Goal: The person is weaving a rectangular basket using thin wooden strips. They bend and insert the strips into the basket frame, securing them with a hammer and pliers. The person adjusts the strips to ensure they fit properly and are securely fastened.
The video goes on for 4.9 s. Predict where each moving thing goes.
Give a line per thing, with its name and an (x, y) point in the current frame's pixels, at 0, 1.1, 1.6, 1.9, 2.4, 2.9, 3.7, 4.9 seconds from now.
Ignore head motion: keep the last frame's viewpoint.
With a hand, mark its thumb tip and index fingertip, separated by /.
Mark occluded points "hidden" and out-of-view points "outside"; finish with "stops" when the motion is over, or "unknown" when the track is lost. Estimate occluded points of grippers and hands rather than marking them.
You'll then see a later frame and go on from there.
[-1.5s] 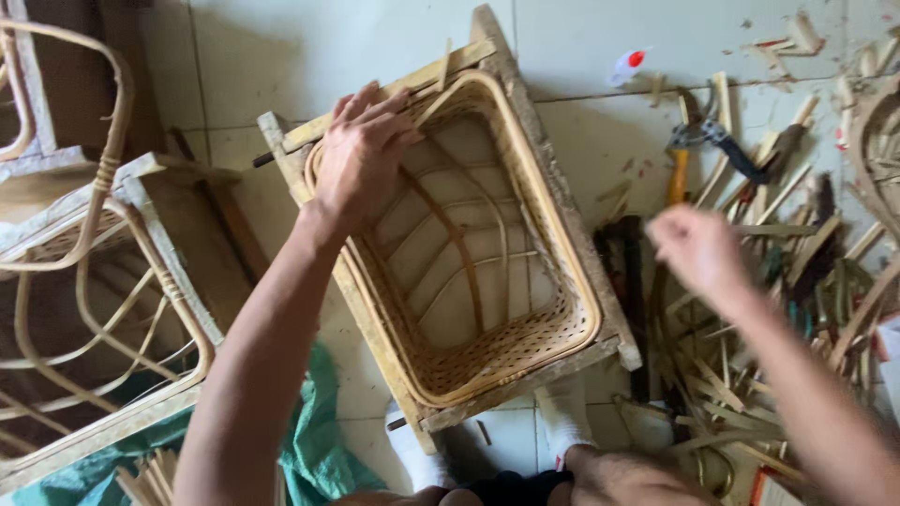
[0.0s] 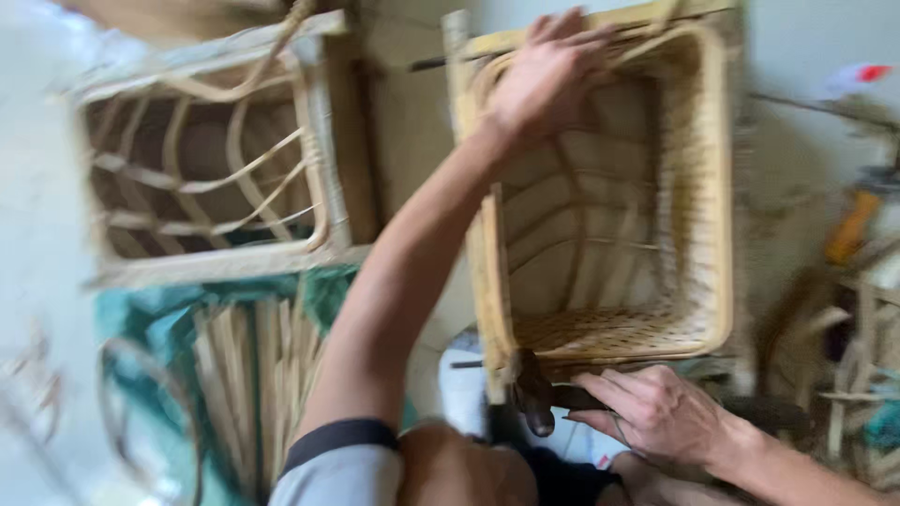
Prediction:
dark-handled hammer: (584, 398) (882, 225) (811, 49) (816, 34) (846, 140) (806, 343) (628, 341) (807, 227)
woven basket in wooden frame: (605, 197) (596, 203) (594, 202) (599, 199) (593, 198) (592, 204) (603, 190) (598, 215)
left hand: (607, 78)/(604, 63) (598, 68)/(594, 69) (593, 71)/(593, 64) (592, 70)/(592, 63) (596, 73)/(597, 72) (598, 82)/(587, 82) (592, 87)/(582, 84) (568, 88)/(572, 83)
right hand: (590, 421)/(592, 380) (864, 200)/(834, 215) (797, 48)/(775, 60) (790, 41)/(771, 62) (827, 155)/(828, 154) (807, 370)/(817, 327) (636, 359)/(622, 326) (791, 237)/(813, 226)

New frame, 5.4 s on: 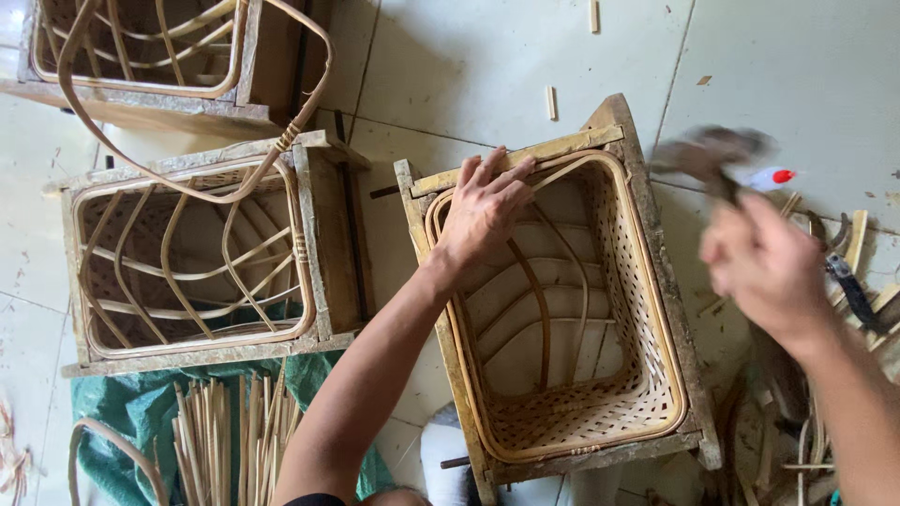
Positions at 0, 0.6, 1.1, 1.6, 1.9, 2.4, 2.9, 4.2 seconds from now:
dark-handled hammer: (734, 204) (665, 176) (692, 240) (688, 277) stops
left hand: (518, 197)/(525, 193) (510, 192)/(522, 187) (517, 198)/(526, 191) (512, 198)/(517, 192) (493, 212)/(505, 196) (486, 215)/(501, 197) (491, 214)/(496, 205) (495, 204)/(495, 202)
right hand: (724, 221)/(706, 214) (659, 183)/(644, 177) (688, 235)/(690, 235) (686, 290)/(679, 273) (494, 320)/(496, 320) (447, 255)/(447, 250) (438, 333)/(438, 318) (445, 330)/(421, 318)

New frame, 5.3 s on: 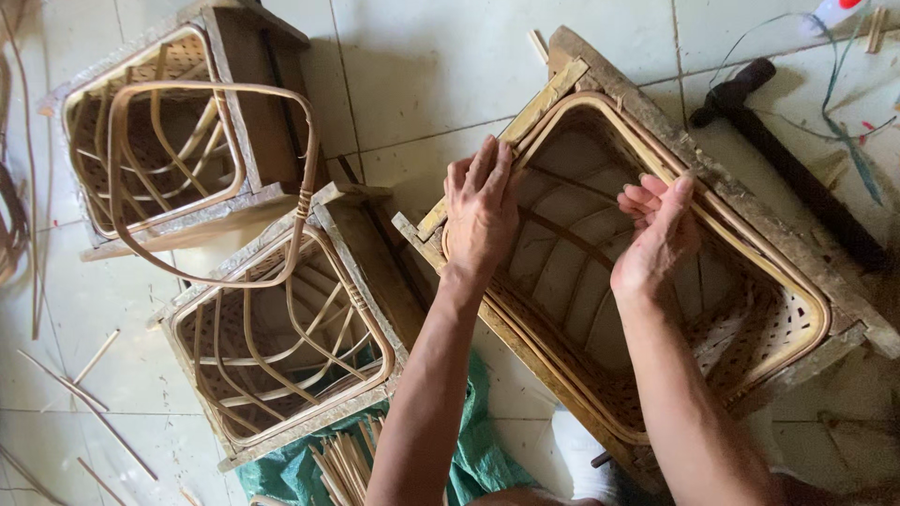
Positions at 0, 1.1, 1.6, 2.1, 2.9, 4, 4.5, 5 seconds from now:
woven basket in wooden frame: (626, 270) (598, 270) (584, 267) (585, 273) (585, 260) (587, 261) (601, 263) (601, 263)
bent pale wooden strip: hidden hidden hidden outside (692, 207) (661, 214) (672, 225) (670, 222)
left hand: (514, 176)/(506, 145) (519, 179)/(516, 153) (500, 178)/(502, 159) (510, 175)/(509, 165) (500, 170)/(494, 148) (498, 172)/(487, 135) (498, 171)/(496, 133) (487, 182)/(520, 136)
right hand: (691, 184)/(649, 182) (659, 168)/(655, 172) outside outside (589, 132)/(570, 103) (560, 156)/(537, 134) (558, 171)/(535, 149) (557, 183)/(536, 164)

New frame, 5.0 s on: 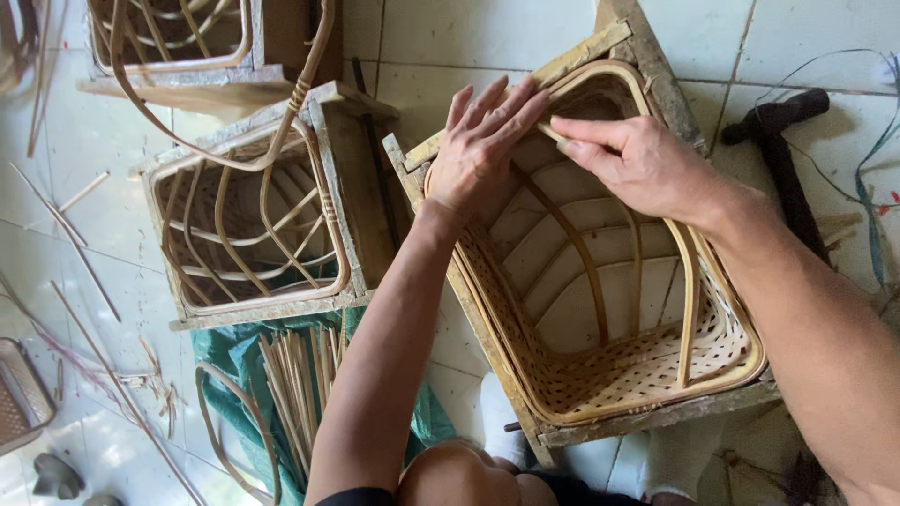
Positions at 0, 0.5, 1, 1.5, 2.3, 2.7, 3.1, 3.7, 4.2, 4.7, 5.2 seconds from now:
woven basket in wooden frame: (591, 250) (586, 246) (582, 241) (580, 233) (574, 237) (585, 237) (588, 246) (596, 242) (601, 240) (613, 245) (583, 226)
bent pale wooden strip: (672, 225) (675, 236) (665, 216) (701, 234) (677, 202) (675, 209) (667, 220) (676, 225) (683, 158) stops
left hand: (500, 137)/(545, 93) (491, 146)/(545, 100) (511, 119)/(504, 69) (510, 119)/(509, 80) (515, 127)/(514, 87) (516, 120)/(518, 73) (510, 124)/(541, 79) (502, 135)/(543, 89) (513, 141)/(475, 124) (494, 163)/(454, 167) (462, 194)/(442, 200)
right hand: (568, 154)/(554, 128) (570, 166)/(571, 122) (567, 144)/(577, 126) (600, 104)/(588, 90) (580, 84)/(562, 70) (564, 115)/(555, 88) (555, 136)/(552, 112) (560, 151)/(558, 127) (723, 438)/(739, 430) (788, 354)/(828, 376) outside/(887, 212)

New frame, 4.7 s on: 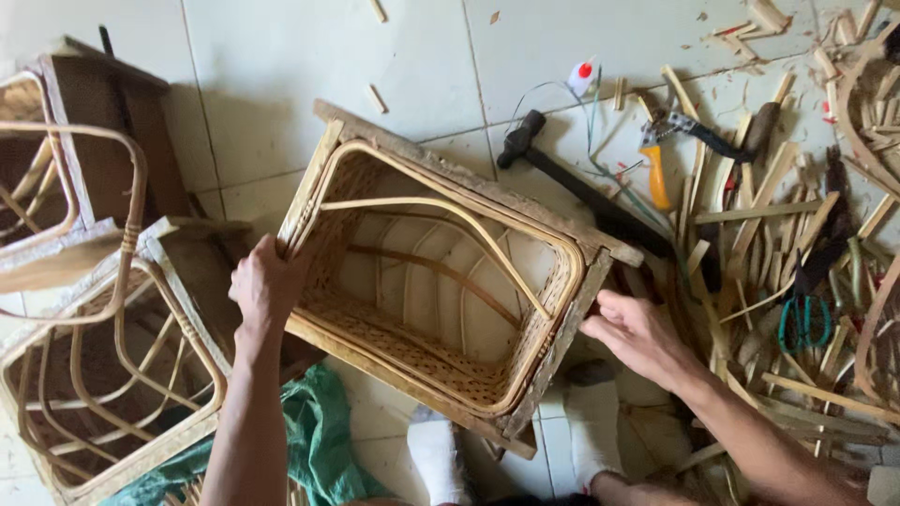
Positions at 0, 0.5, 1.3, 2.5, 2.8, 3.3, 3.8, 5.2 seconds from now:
dark-handled hammer: (579, 187) (579, 187) (598, 132) (677, 286) (557, 239) (445, 349) (398, 382) (430, 355)
woven basket in wooden frame: (429, 278) (420, 269) (444, 259) (422, 254) (449, 267) (480, 282) (491, 276) (457, 289)
left hand: (313, 243)/(284, 256) (298, 276)/(284, 286) (305, 278)/(282, 268) (309, 250)/(283, 270) (328, 278)/(309, 285) (357, 344)/(331, 348) (362, 343)/(338, 348) (343, 333)/(316, 328)
right hand: (589, 320)/(619, 327) (623, 195)/(612, 191) (578, 150)/(587, 132) (657, 312)/(661, 290) (547, 267)/(545, 267) (431, 320)/(415, 346) (391, 331)/(379, 361) (395, 330)/(391, 359)

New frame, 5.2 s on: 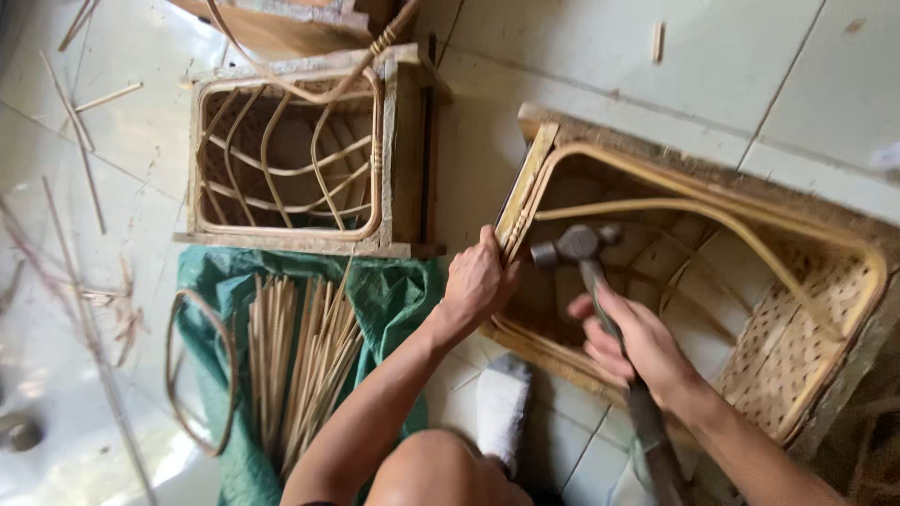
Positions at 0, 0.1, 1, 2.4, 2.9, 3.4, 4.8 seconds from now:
dark-handled hammer: (616, 330) (639, 328) (628, 170) (579, 379) (569, 349) outside outside
woven basket in wooden frame: (682, 288) (682, 289) (687, 291) (675, 275) (680, 288) (657, 286) (678, 288)
left hand: (521, 252)/(495, 230) (526, 249)/(499, 208) (541, 217)/(514, 210) (519, 190)/(517, 210) (506, 207)/(517, 209) (612, 408)/(640, 358) (610, 392)/(662, 360)
right hand: (608, 287)/(579, 310) (627, 295)/(598, 314) (619, 163)/(623, 175) (583, 397)/(580, 354) (578, 382)/(568, 325) outside outside/(756, 486)

